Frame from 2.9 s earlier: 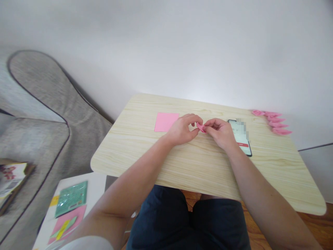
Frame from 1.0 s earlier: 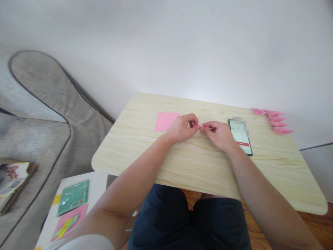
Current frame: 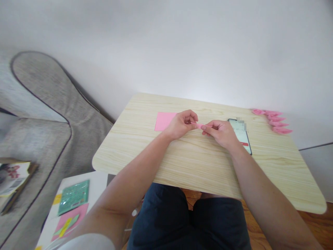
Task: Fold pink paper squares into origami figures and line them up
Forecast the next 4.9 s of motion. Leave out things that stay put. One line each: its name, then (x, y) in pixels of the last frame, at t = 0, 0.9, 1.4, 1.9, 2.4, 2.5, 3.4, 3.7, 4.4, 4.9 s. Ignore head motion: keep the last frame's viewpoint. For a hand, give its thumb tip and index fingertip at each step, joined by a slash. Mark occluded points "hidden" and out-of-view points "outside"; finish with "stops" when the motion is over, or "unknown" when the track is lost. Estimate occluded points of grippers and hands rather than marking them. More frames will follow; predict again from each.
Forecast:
left hand: (200, 127)/(196, 122) (201, 127)/(200, 130) (198, 121)/(196, 123) (200, 123)/(196, 127) (198, 120)/(195, 124) (197, 119)/(194, 123) (195, 128)/(196, 129) (196, 129)/(196, 130) (198, 129)/(200, 129) (197, 127)/(199, 128)

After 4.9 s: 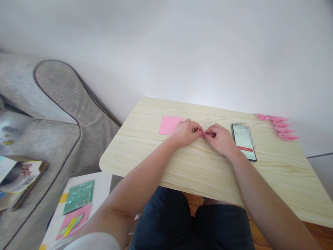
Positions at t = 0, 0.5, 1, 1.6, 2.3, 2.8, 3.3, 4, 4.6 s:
folded pink origami figure: (203, 135) (203, 135) (205, 136) (205, 135) (278, 124) (274, 121) (271, 121) stops
right hand: (203, 134)/(203, 136) (203, 134)/(204, 136) (213, 132)/(210, 131) (214, 137)/(211, 138) (275, 125)/(271, 125) (272, 123)/(269, 121) (265, 122)/(265, 120) (271, 123)/(265, 121) (296, 129)/(290, 124)

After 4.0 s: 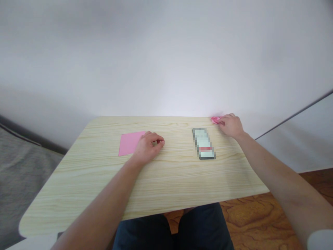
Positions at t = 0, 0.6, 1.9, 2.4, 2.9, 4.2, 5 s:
left hand: (163, 142)/(164, 144) (162, 141)/(164, 143) (127, 138)/(126, 130) (128, 138)/(128, 132) (128, 138)/(129, 132) (127, 138)/(130, 131) (128, 138)/(132, 131)
right hand: (221, 123)/(217, 122) (233, 126)/(229, 123) (138, 154)/(140, 147) (138, 154)/(140, 148) (138, 154)/(140, 148) (138, 152)/(139, 145) (138, 153)/(139, 145)

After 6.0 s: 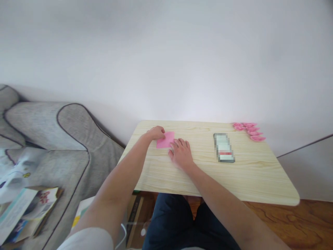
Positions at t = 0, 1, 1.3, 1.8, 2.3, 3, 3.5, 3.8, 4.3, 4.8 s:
pink paper sheet: (165, 140) (167, 139) (167, 139) (169, 142) (166, 135) (168, 135) (167, 135) (168, 139) (171, 144) (189, 165)
thin stack of pink paper squares: (165, 141) (165, 141) (165, 141) (169, 143) (165, 136) (166, 140) (164, 144) (165, 149) stops
left hand: (163, 138)/(163, 135) (164, 137)/(167, 131) (163, 138)/(167, 131) (162, 137)/(165, 135) (172, 138)/(171, 141) (169, 138)/(170, 140) (164, 137)/(164, 140) (169, 140)/(167, 144) (173, 143)/(171, 143) (185, 172)/(183, 173)
right hand: (170, 150)/(170, 144) (170, 150)/(170, 144) (170, 150)/(169, 144) (173, 141)/(176, 137) (170, 141)/(170, 138) (170, 142)/(170, 137) (171, 138)/(173, 133) (166, 146)/(171, 148) (172, 148)/(174, 149) (191, 171)/(190, 163)

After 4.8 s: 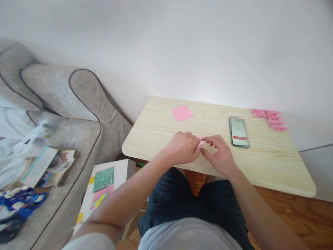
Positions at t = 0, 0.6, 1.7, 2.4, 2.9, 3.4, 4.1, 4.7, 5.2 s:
pink paper sheet: (201, 142) (204, 150) (204, 151) (201, 149) (200, 148) (201, 148) (203, 149) stops
left hand: (197, 149)/(194, 149) (196, 156)/(197, 155) (196, 157)/(197, 156) (195, 151)/(194, 142) (196, 149)/(195, 142) (196, 149)/(195, 145) (196, 150)/(197, 147) (196, 150)/(199, 145) (197, 151)/(200, 149)
right hand: (203, 149)/(203, 140) (213, 156)/(212, 155) (212, 157)/(211, 155) (210, 148)/(210, 149) (210, 148)/(210, 149) (211, 148)/(209, 148) (212, 148)/(212, 143) (212, 147)/(211, 143) (216, 149)/(214, 146)

